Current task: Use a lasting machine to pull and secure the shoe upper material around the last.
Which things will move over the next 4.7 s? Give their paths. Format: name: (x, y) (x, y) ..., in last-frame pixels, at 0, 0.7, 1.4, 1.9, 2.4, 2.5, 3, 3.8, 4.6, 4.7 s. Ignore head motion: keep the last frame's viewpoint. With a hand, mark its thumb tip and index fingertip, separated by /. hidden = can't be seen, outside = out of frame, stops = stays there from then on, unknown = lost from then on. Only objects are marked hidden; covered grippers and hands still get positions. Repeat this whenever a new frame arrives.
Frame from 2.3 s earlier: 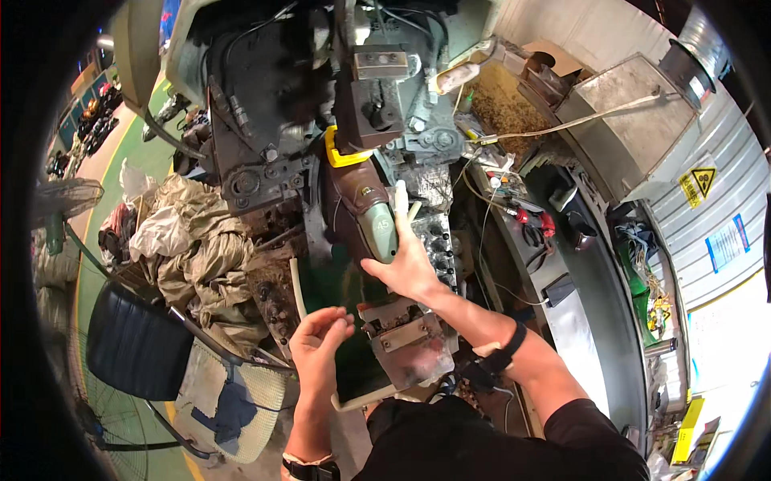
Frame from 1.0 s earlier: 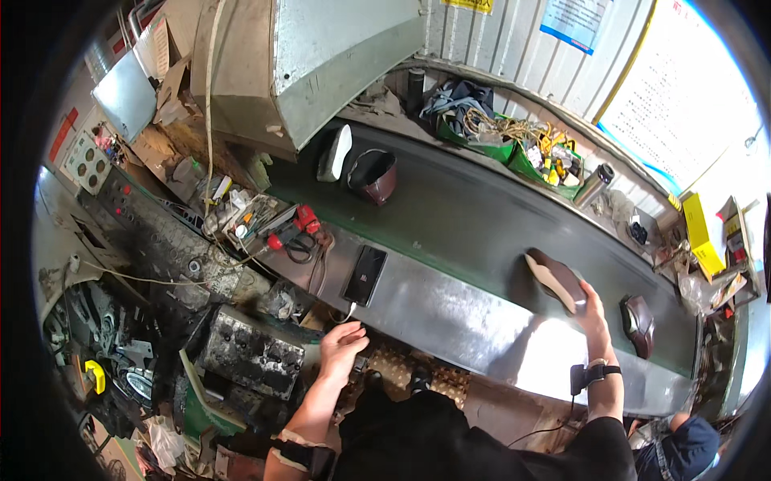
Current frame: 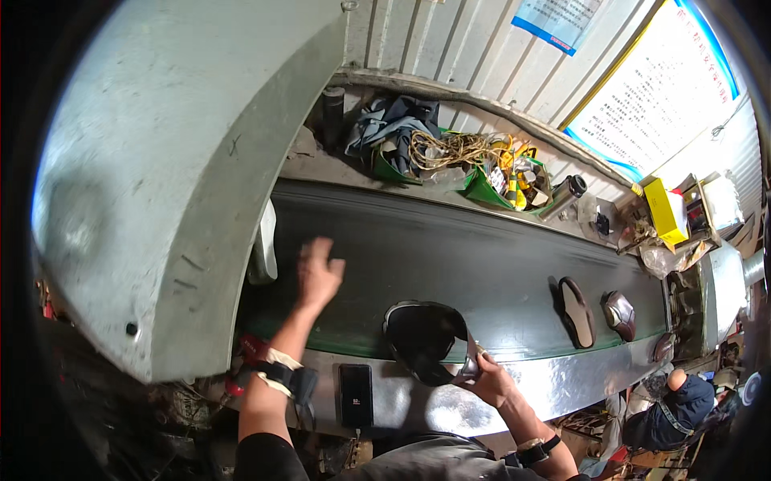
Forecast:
brown leather shoe upper: (429, 343) (516, 365) (534, 423) (455, 396) (477, 418) (475, 419) (471, 451) outside hidden hidden
green plastic shoe last: (264, 243) (384, 331) (479, 423) (483, 426) (496, 441) (496, 442) (495, 477) hidden hidden hidden
left hand: (339, 268)/(328, 250) (357, 348)/(369, 326) (452, 392)/(453, 385) (410, 341)/(402, 341) (453, 380)/(424, 372) (450, 380)/(424, 373) (430, 408)/(413, 410) unknown
right hand: (482, 354)/(470, 345) (537, 373)/(519, 370) (534, 415)/(531, 400) (464, 434)/(493, 413) (479, 452)/(492, 423) (479, 452)/(490, 421) (482, 422)/(475, 399) outside outside outside

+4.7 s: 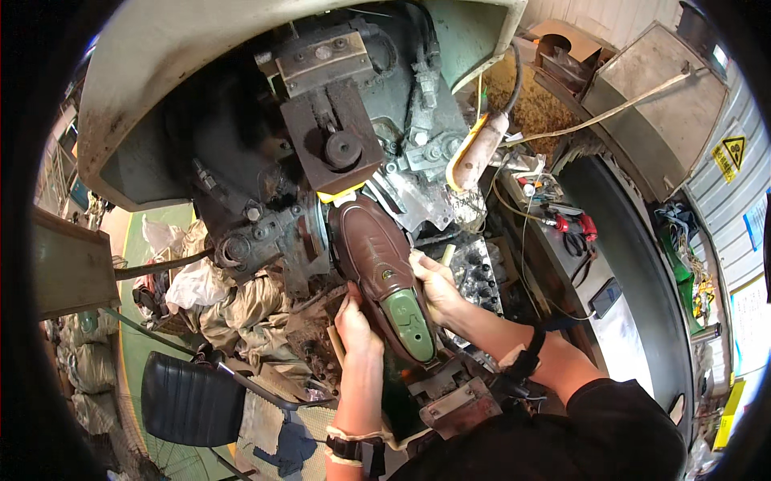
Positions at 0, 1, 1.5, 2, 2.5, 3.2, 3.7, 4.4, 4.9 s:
left hand: (351, 284)/(364, 277) (354, 280)/(369, 277) (355, 292)/(370, 295) (352, 286)/(367, 293) (343, 287)/(364, 286) (342, 402)/(338, 401) (347, 389)/(340, 384) (366, 295)/(390, 277) (426, 301)/(374, 283)
right hand: (411, 257)/(405, 253) (416, 254)/(411, 245) (419, 263)/(416, 251) (414, 261)/(412, 251) (421, 253)/(415, 247) (495, 333)/(507, 325) (516, 288)/(516, 283) (426, 266)/(398, 275) (463, 300)/(466, 290)

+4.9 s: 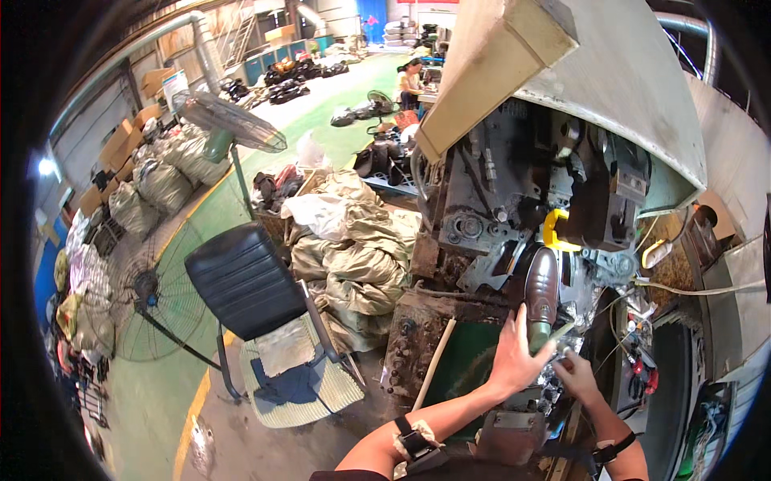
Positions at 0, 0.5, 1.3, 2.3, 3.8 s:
brown leather shoe upper: (542, 286) (544, 294) (546, 306) (549, 310) (553, 302)
right hand: (552, 366)/(557, 361) (548, 369)/(555, 369) (553, 365)/(557, 360) (556, 364)/(556, 358) (511, 351)/(570, 311)

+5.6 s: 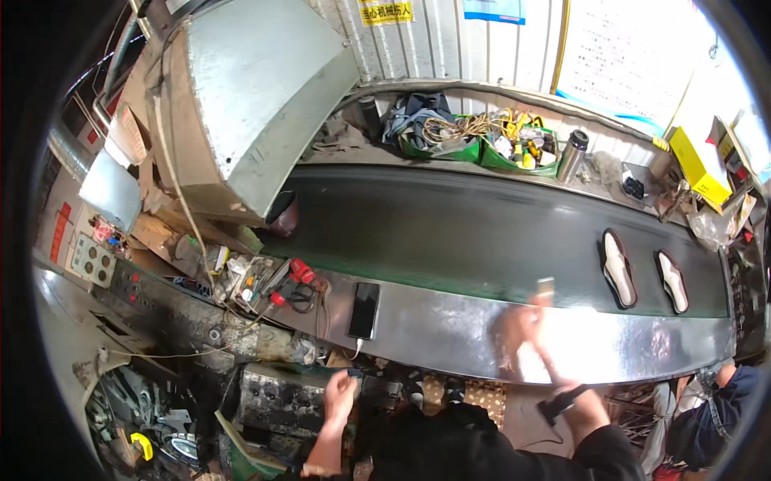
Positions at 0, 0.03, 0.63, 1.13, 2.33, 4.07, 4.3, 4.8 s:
brown leather shoe upper: (282, 214) (282, 214) (282, 214) (282, 214) (479, 269) (461, 343) (454, 338) (354, 383)
green plastic shoe last: hidden hidden hidden hidden (364, 217) (473, 384) (472, 379) (399, 424)
left hand: (359, 384)/(351, 376) (369, 366)/(358, 355) (335, 247)/(331, 235) (337, 210)/(335, 210) (356, 245)/(362, 229) (456, 310)/(434, 304) (443, 304)/(429, 305) (321, 337)/(316, 343)
right hand: (553, 303)/(569, 289) (520, 320)/(529, 301) (504, 322)/(516, 297) (415, 247)/(445, 252) (522, 317)/(511, 308) (468, 402)/(485, 363) (465, 399)/(482, 356) (381, 370)/(384, 341)

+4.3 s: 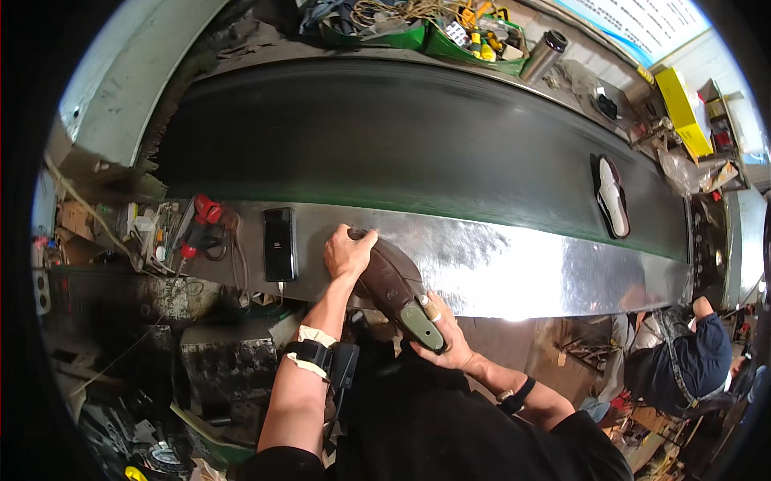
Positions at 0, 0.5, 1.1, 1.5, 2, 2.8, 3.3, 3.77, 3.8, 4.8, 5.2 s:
brown leather shoe upper: (392, 281) (311, 335) (206, 430) (184, 418) (189, 417) (199, 419) (194, 419) (192, 415) (193, 416) (198, 424) (199, 423)
green plastic shoe last: (420, 325) (348, 405) outside (203, 463) (215, 461) (225, 461) (221, 463) (220, 461) (220, 462) stops
left hand: (371, 233)/(354, 235) (229, 319)/(228, 324) outside (190, 475)/(189, 470) (193, 465)/(190, 456) (199, 464)/(196, 454) (194, 464)/(188, 451) (191, 463)/(192, 454) (192, 464)/(192, 455) stops
right hand: (416, 349)/(429, 298) (308, 346)/(304, 304) (189, 458)/(183, 448) (175, 446)/(172, 441) (176, 441)/(173, 434) (179, 436)/(172, 412) (176, 439)/(172, 428) (176, 438)/(169, 421) (176, 438)/(169, 421) (179, 442)/(174, 429) (177, 442)/(174, 430)

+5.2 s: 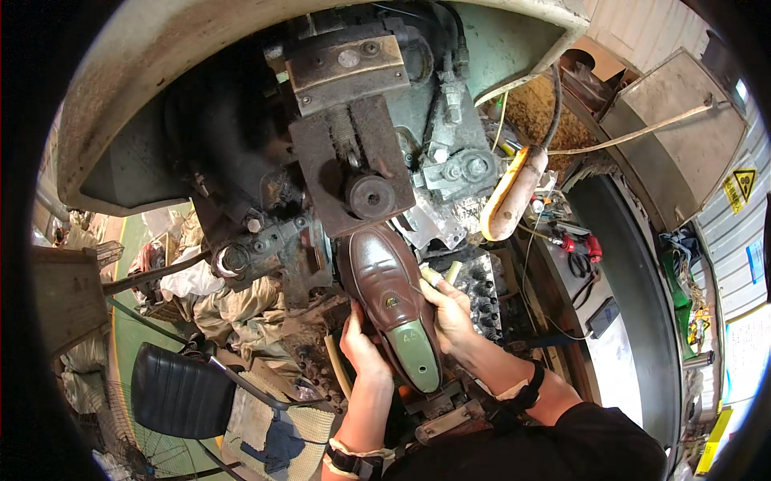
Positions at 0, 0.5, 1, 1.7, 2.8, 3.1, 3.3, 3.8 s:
left hand: (352, 302)/(367, 301) (352, 300)/(364, 301) (349, 299)/(364, 292) (355, 300)/(368, 302) (351, 297)/(365, 292) (350, 296)/(367, 285) (346, 301)/(361, 292) (358, 309)/(382, 291)
right hand: (422, 280)/(421, 267) (419, 274)/(421, 261) (419, 276)/(415, 265) (422, 281)/(424, 265) (420, 274)/(420, 261) (419, 276)/(418, 266) (422, 279)/(416, 276) (423, 286)/(390, 292)

